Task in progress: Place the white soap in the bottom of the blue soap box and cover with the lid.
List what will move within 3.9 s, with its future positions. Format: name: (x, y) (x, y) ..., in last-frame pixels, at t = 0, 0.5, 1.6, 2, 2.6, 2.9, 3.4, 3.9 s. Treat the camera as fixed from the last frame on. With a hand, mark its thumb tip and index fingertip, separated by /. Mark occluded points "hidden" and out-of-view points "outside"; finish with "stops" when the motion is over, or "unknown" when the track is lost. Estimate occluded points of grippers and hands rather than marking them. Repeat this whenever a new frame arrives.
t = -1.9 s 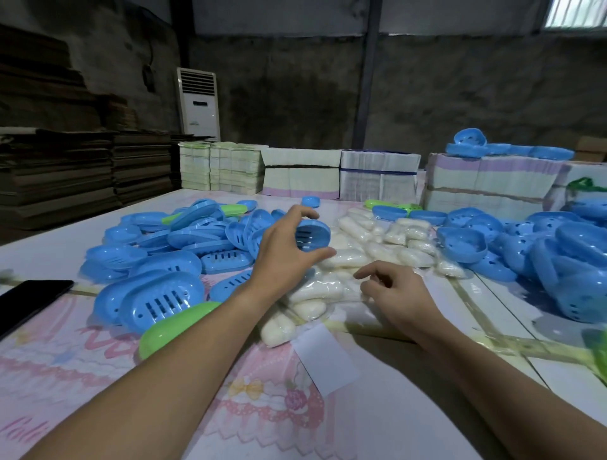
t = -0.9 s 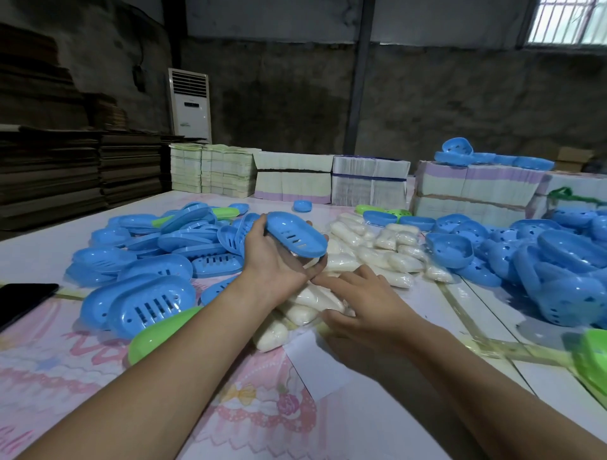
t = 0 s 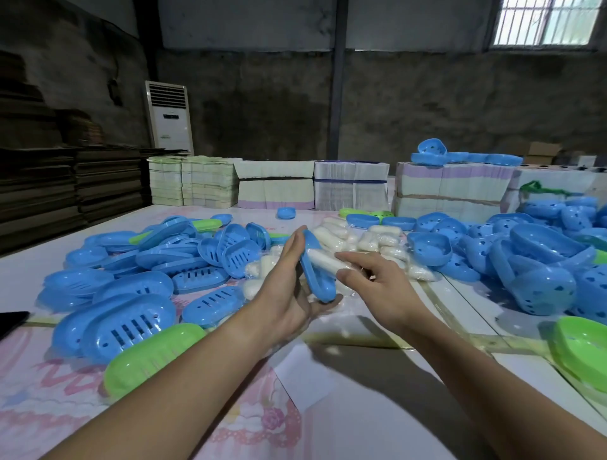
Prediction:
blue slotted soap box bottom: (317, 267) (325, 278) (327, 281) (331, 279) (309, 271) (314, 272) (315, 266) (319, 265)
white wrapped soap bar: (328, 263) (325, 259) (331, 269) (334, 268) (313, 260) (316, 258) (320, 255) hidden
blue soap box lid with heart holes: (430, 248) (430, 248) (430, 246) (426, 248) (342, 241) (343, 260) (339, 250) (336, 254)
left hand: (306, 231)/(319, 238) (315, 240)/(332, 246) (302, 243)/(336, 254) (306, 240)/(337, 254) (283, 233)/(317, 241) (294, 233)/(335, 245) (304, 227)/(314, 231) (310, 232)/(314, 231)
right hand: (339, 269)/(333, 252) (329, 267)/(326, 251) (416, 268)/(419, 240) (441, 265)/(438, 264) (367, 256)/(360, 233) (344, 262)/(333, 258) (340, 257)/(344, 232) (336, 259)/(341, 232)

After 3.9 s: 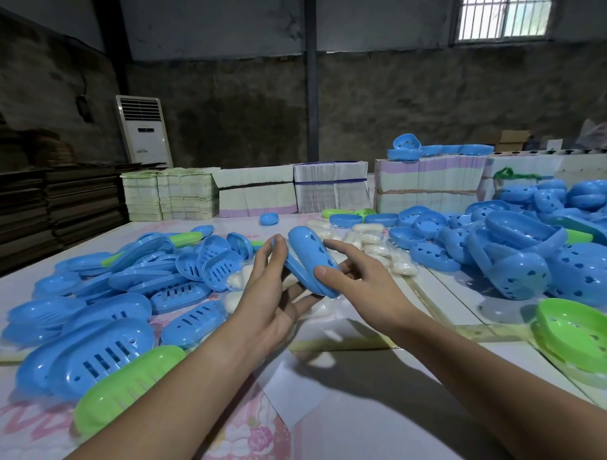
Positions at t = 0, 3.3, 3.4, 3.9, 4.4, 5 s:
blue slotted soap box bottom: (193, 324) (193, 324) (193, 324) (193, 324) (185, 332) (189, 295)
left hand: (287, 238)/(293, 236) (325, 280)/(338, 270) (323, 286)/(338, 282) (246, 273)/(254, 262) (216, 320)/(216, 301) (213, 279)/(194, 242)
right hand: (316, 264)/(319, 235) (413, 241)/(405, 236) (356, 246)/(348, 240) (318, 289)/(306, 283) (323, 292)/(309, 288) (328, 291)/(316, 281)

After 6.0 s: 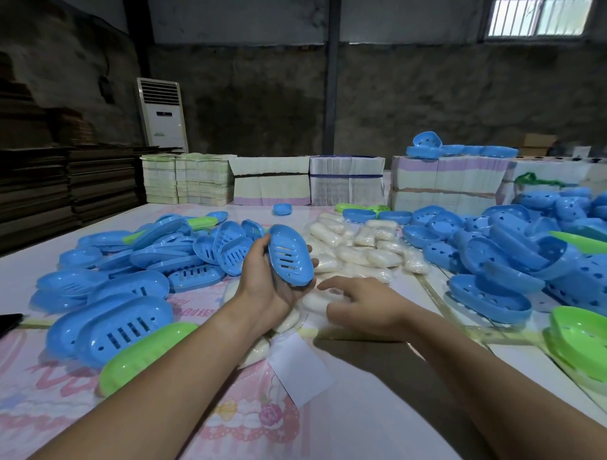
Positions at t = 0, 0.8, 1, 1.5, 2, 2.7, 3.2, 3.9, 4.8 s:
blue slotted soap box bottom: (290, 254) (332, 266) (331, 269) (327, 272) (336, 276) (346, 281) (342, 287) (344, 298) (328, 288)
white wrapped soap bar: (321, 301) (324, 248) (323, 250) (327, 264) (328, 272) (335, 279) (334, 285) (341, 293) hidden
blue soap box lid with heart holes: (488, 299) (488, 299) (488, 299) (488, 299) (503, 295) (383, 264) (367, 275) (360, 273) (337, 277)
left hand: (274, 236)/(304, 243) (322, 250)/(317, 233) (319, 247)/(313, 228) (309, 244)/(335, 251) (310, 243)/(339, 254) (328, 249)/(344, 256) (344, 284)/(339, 256) (337, 257)/(360, 269) (322, 246)/(343, 254)
right hand: (329, 308)/(314, 285) (336, 249)/(330, 251) (334, 259)/(329, 254) (343, 251)/(338, 253) (448, 293)/(439, 281) (406, 237)/(404, 217) (391, 239)/(380, 237) (355, 256)/(355, 247) (331, 258)/(330, 249)

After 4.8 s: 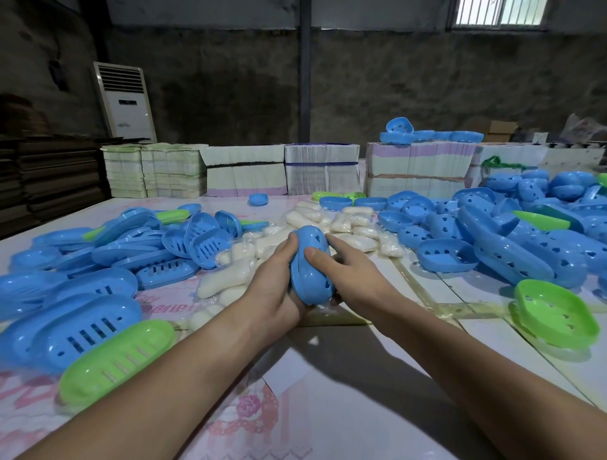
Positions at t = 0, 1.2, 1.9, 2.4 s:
left hand: (297, 233)/(319, 241) (293, 227)/(307, 219) (297, 231)/(311, 224) (297, 230)/(312, 222)
right hand: (306, 245)/(306, 236) (310, 241)/(312, 246) (311, 243)/(311, 248) (313, 241)/(314, 241)

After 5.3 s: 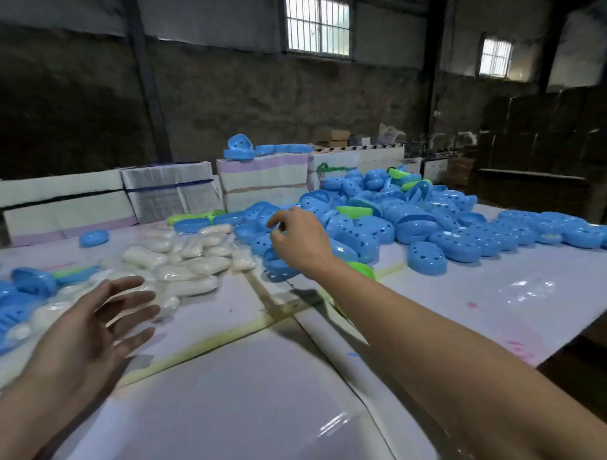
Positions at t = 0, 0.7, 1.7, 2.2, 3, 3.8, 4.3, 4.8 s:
blue slotted soap box bottom: hidden hidden outside (26, 304) (37, 303) (75, 302) (96, 308) (88, 306)
white wrapped soap bar: hidden (88, 308) (88, 308) (88, 308) (111, 303) (108, 268) (74, 283) (61, 288)
left hand: (111, 290)/(146, 282) (21, 290)/(26, 282) outside (39, 338)/(46, 294) (1, 288)/(60, 280) (40, 288)/(78, 281) (78, 290)/(85, 267) (70, 286)/(84, 266)
right hand: (277, 229)/(267, 224) (116, 301)/(99, 303) (126, 307)/(109, 307) (136, 299)/(120, 298) (120, 308)/(121, 279) (125, 254)/(126, 233) (84, 290)/(92, 258) (79, 290)/(87, 267)

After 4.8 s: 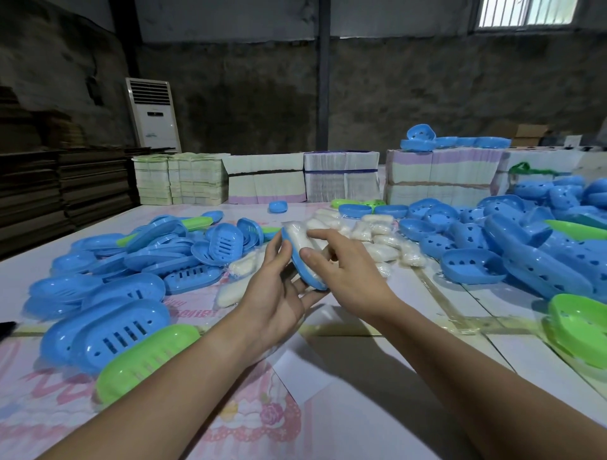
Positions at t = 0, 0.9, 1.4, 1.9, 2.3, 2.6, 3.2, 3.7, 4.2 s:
blue slotted soap box bottom: (303, 261) (300, 261) (304, 257) (318, 264) (327, 269) (332, 273) (324, 272) (339, 281) (330, 274)
white wrapped soap bar: (300, 241) (298, 246) (305, 241) (319, 259) (329, 265) (336, 269) (327, 270) (341, 278) (334, 270)
blue soap box lid with heart holes: (472, 267) (472, 267) (472, 267) (472, 267) (462, 261) (422, 251) (347, 234) (340, 248) (349, 240)
left hand: (294, 241)/(301, 228) (288, 239)/(295, 229) (293, 235)/(299, 226) (302, 243)/(327, 244) (311, 247)/(339, 253) (315, 251)/(344, 257) (309, 247)/(335, 249) (318, 254)/(351, 258) (315, 251)/(341, 260)
right hand: (304, 246)/(305, 229) (308, 252)/(306, 248) (309, 250)/(310, 245) (370, 250)/(370, 235) (440, 273)/(437, 259) (421, 256)/(407, 240) (377, 240)/(371, 218) (339, 260)/(352, 245) (349, 244)/(347, 232)

